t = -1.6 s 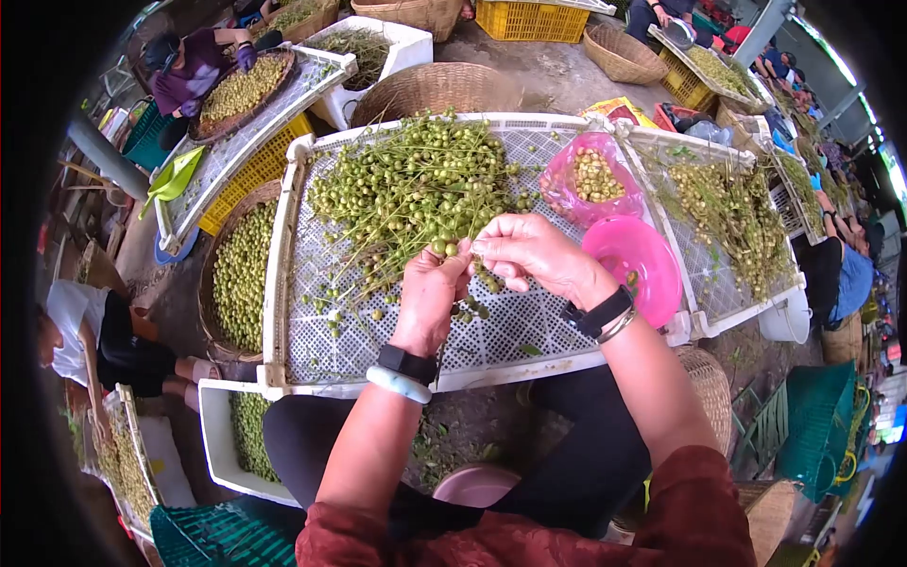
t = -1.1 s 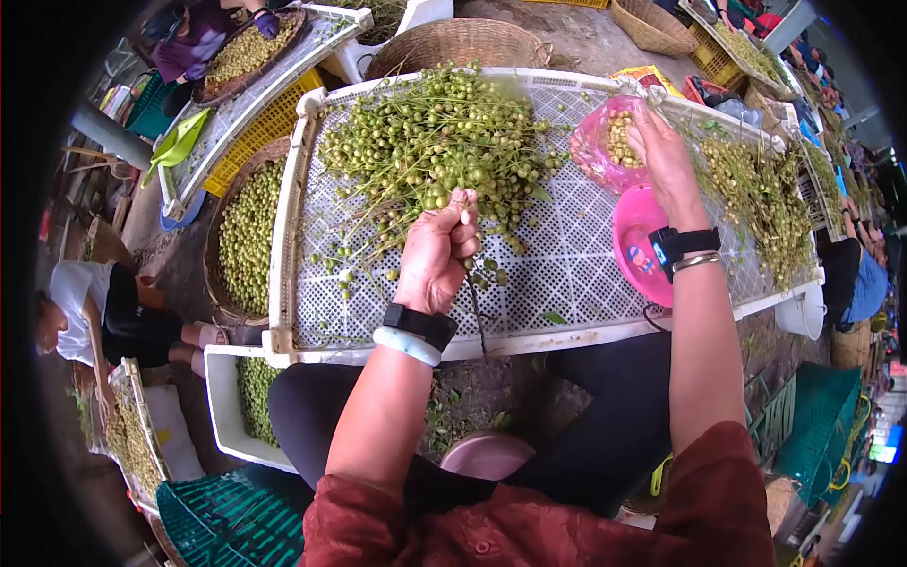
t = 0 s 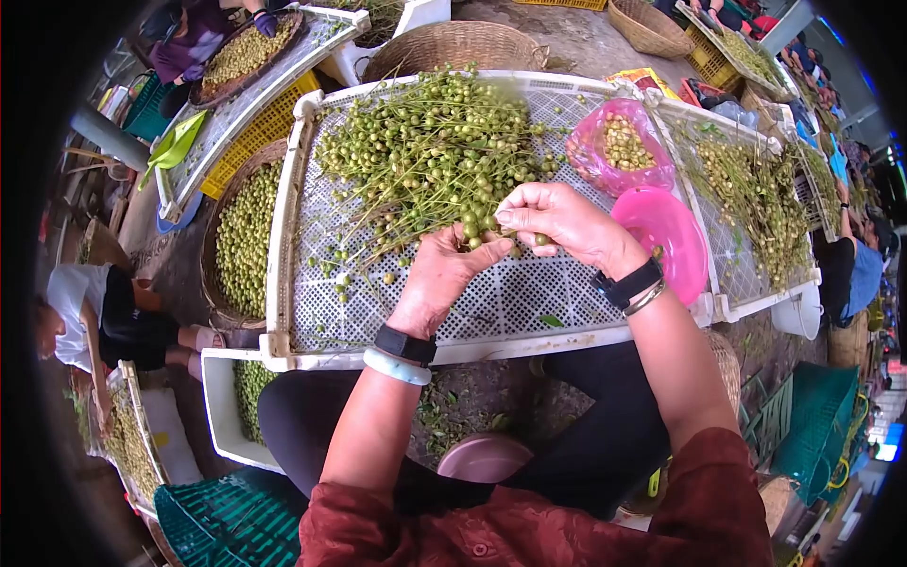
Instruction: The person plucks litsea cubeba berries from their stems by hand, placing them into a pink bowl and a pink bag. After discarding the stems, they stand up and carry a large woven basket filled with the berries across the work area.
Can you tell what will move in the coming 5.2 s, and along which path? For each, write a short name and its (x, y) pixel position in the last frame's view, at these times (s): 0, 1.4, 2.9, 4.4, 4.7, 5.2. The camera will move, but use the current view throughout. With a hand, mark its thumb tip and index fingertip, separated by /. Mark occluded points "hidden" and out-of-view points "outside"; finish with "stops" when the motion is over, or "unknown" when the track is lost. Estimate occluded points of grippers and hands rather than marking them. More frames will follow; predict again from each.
litsea sprig with green berries: (482, 234) (459, 236) (466, 249) (486, 236) (505, 246) (495, 261)
left hand: (504, 240)/(499, 238) (475, 233)/(486, 239) (480, 254)/(466, 259) (482, 234)/(492, 234) (497, 244)/(507, 245) (491, 252)/(493, 262)
right hand: (507, 217)/(504, 224) (507, 203)/(507, 205) (474, 250)/(477, 241) (529, 187)/(519, 188) (506, 211)/(497, 220) (502, 222)/(505, 222)

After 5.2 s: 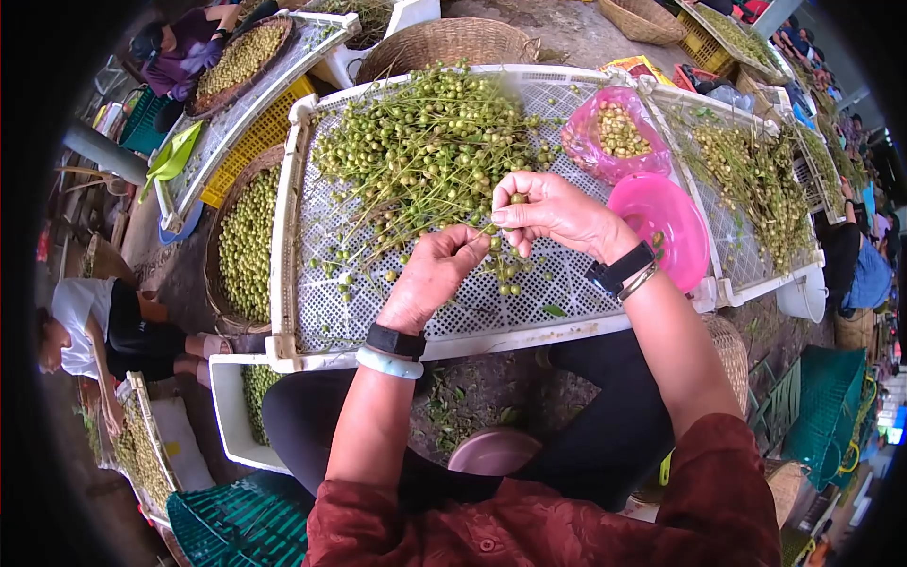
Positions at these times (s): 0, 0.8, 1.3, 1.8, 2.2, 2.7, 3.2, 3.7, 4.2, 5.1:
litsea sprig with green berries: (493, 252) (470, 229) (474, 234) (484, 256) (492, 235) (478, 234) (497, 227) (484, 234) (469, 244) (484, 243)
left hand: (488, 243)/(491, 253) (472, 220)/(474, 216) (481, 221)/(474, 218) (478, 203)/(486, 211) (488, 210)/(486, 209) (482, 213)/(484, 215) (488, 218)/(488, 227) (486, 217)/(485, 228) (468, 212)/(478, 218) (483, 222)/(491, 228)
right hand: (497, 213)/(501, 213) (519, 165)/(497, 191) (488, 218)/(479, 225) (620, 190)/(613, 178) (531, 170)/(493, 193) (535, 173)/(514, 183) (532, 177)/(525, 179) (537, 181)/(520, 177) (560, 168)/(542, 179) (528, 198)/(514, 190)

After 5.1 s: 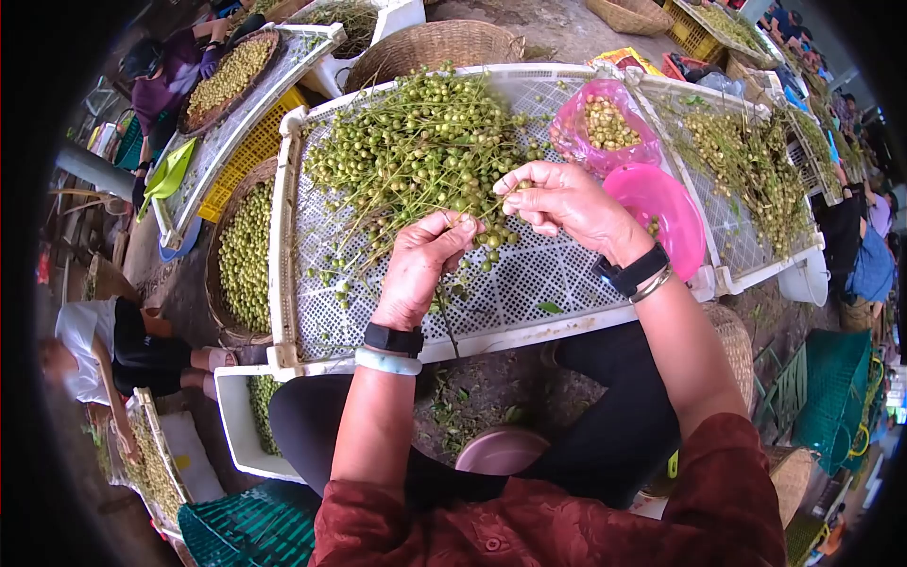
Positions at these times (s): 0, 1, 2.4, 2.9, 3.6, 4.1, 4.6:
litsea sprig with green berries: (471, 244) (490, 260) (461, 249) (467, 247) (467, 252) stops
left hand: (469, 223)/(478, 229) (491, 238)/(498, 247) (467, 221)/(450, 222) (460, 201)/(466, 208) (472, 216)/(475, 229) (467, 211)/(472, 224) (454, 204)/(462, 218)
right hand: (512, 197)/(498, 190) (494, 220)/(490, 220) (490, 195)/(477, 205) (482, 194)/(470, 206) (482, 207)/(481, 209) (481, 207)/(483, 209) (457, 221)/(470, 213)

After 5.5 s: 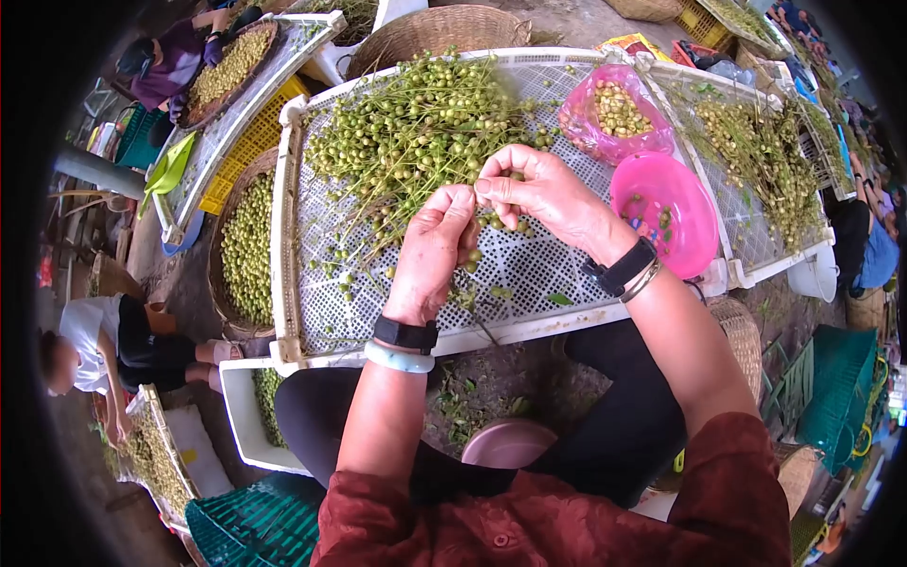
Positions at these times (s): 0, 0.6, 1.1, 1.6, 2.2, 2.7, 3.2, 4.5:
litsea sprig with green berries: (472, 252) (456, 261) (455, 259) (459, 260) (434, 271) (449, 279) (403, 325) (407, 333)
left hand: (466, 190)/(482, 204) (430, 189)/(445, 194) (472, 207)/(475, 213) (488, 212)/(488, 223) (443, 197)/(442, 211) (359, 197)/(397, 197) (364, 282)/(372, 279) (372, 294)/(380, 284)
right hand: (480, 185)/(481, 188) (458, 220)/(459, 202) (476, 205)/(475, 203) (478, 193)/(480, 193) (498, 193)/(497, 190) (438, 275)/(448, 271) (423, 282)/(416, 273) (398, 320)/(394, 324)

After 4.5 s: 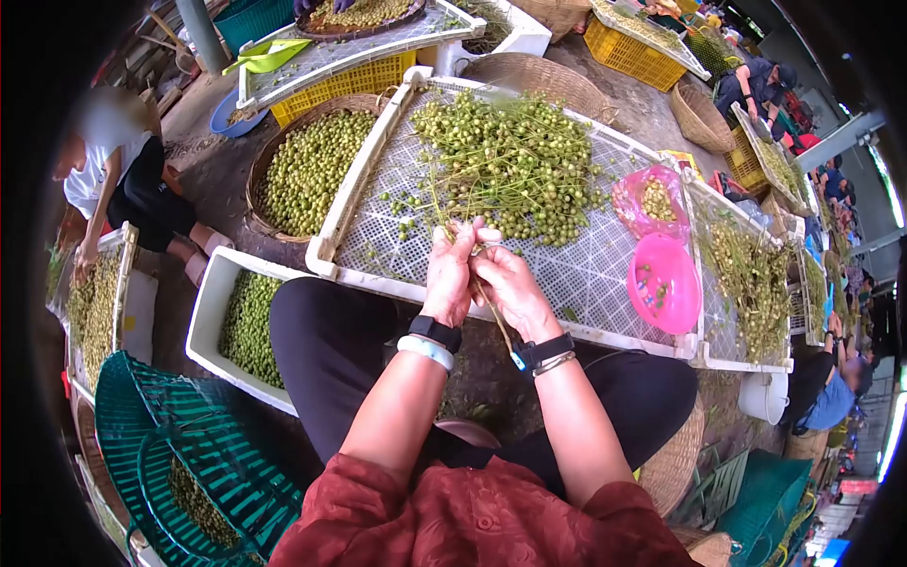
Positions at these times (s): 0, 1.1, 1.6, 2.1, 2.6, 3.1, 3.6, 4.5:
litsea sprig with green berries: (475, 269) (501, 315) hidden hidden hidden hidden hidden hidden
litsea sprig with green berries: hidden hidden (488, 208) (625, 110) (566, 189) (519, 216) (525, 229) (534, 248)
left hand: (468, 226)/(472, 225) (495, 328)/(491, 321) (494, 323)/(501, 314) (477, 241)/(473, 214) (519, 165)/(548, 211) (508, 228)/(508, 232) (530, 238)/(518, 224) (530, 240)/(525, 239)
right hand: (475, 256)/(467, 258) (550, 214)/(545, 209) (510, 193)/(509, 189) (636, 93)/(625, 92) (577, 173)/(571, 158) (555, 216)/(548, 208) (535, 224)/(532, 224) (539, 234)/(539, 233)

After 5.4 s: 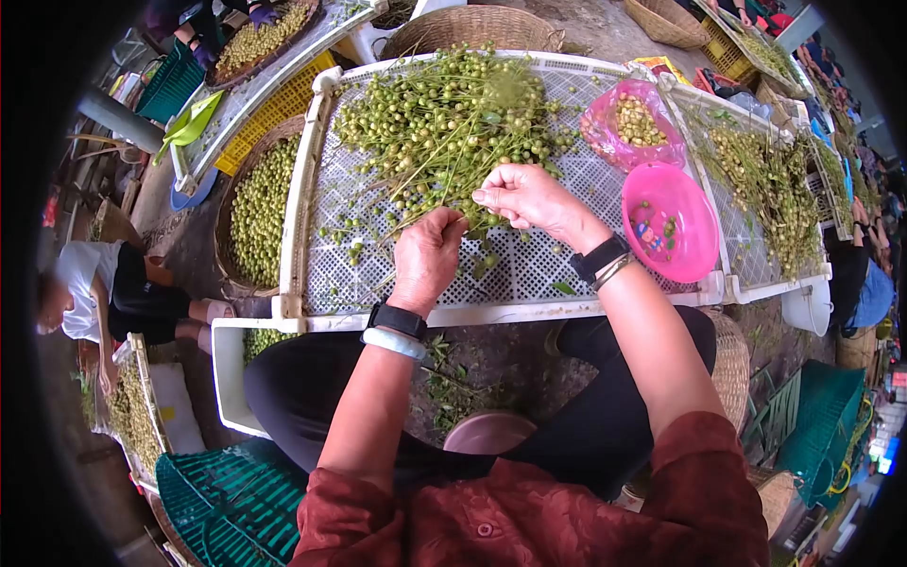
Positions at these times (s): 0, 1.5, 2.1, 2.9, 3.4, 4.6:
litsea sprig with green berries: (475, 227) (457, 244) (461, 251) (471, 243) (466, 235) (450, 222)
left hand: (463, 224)/(460, 224) (440, 240)/(449, 244) (451, 248)/(455, 254) (459, 242)/(455, 250) (437, 238)/(428, 252) (430, 218)/(446, 215)
right hand: (478, 193)/(488, 202) (468, 202)/(456, 199) (480, 220)/(479, 202) (499, 180)/(481, 196) (504, 216)/(499, 213) (495, 176)/(472, 196)

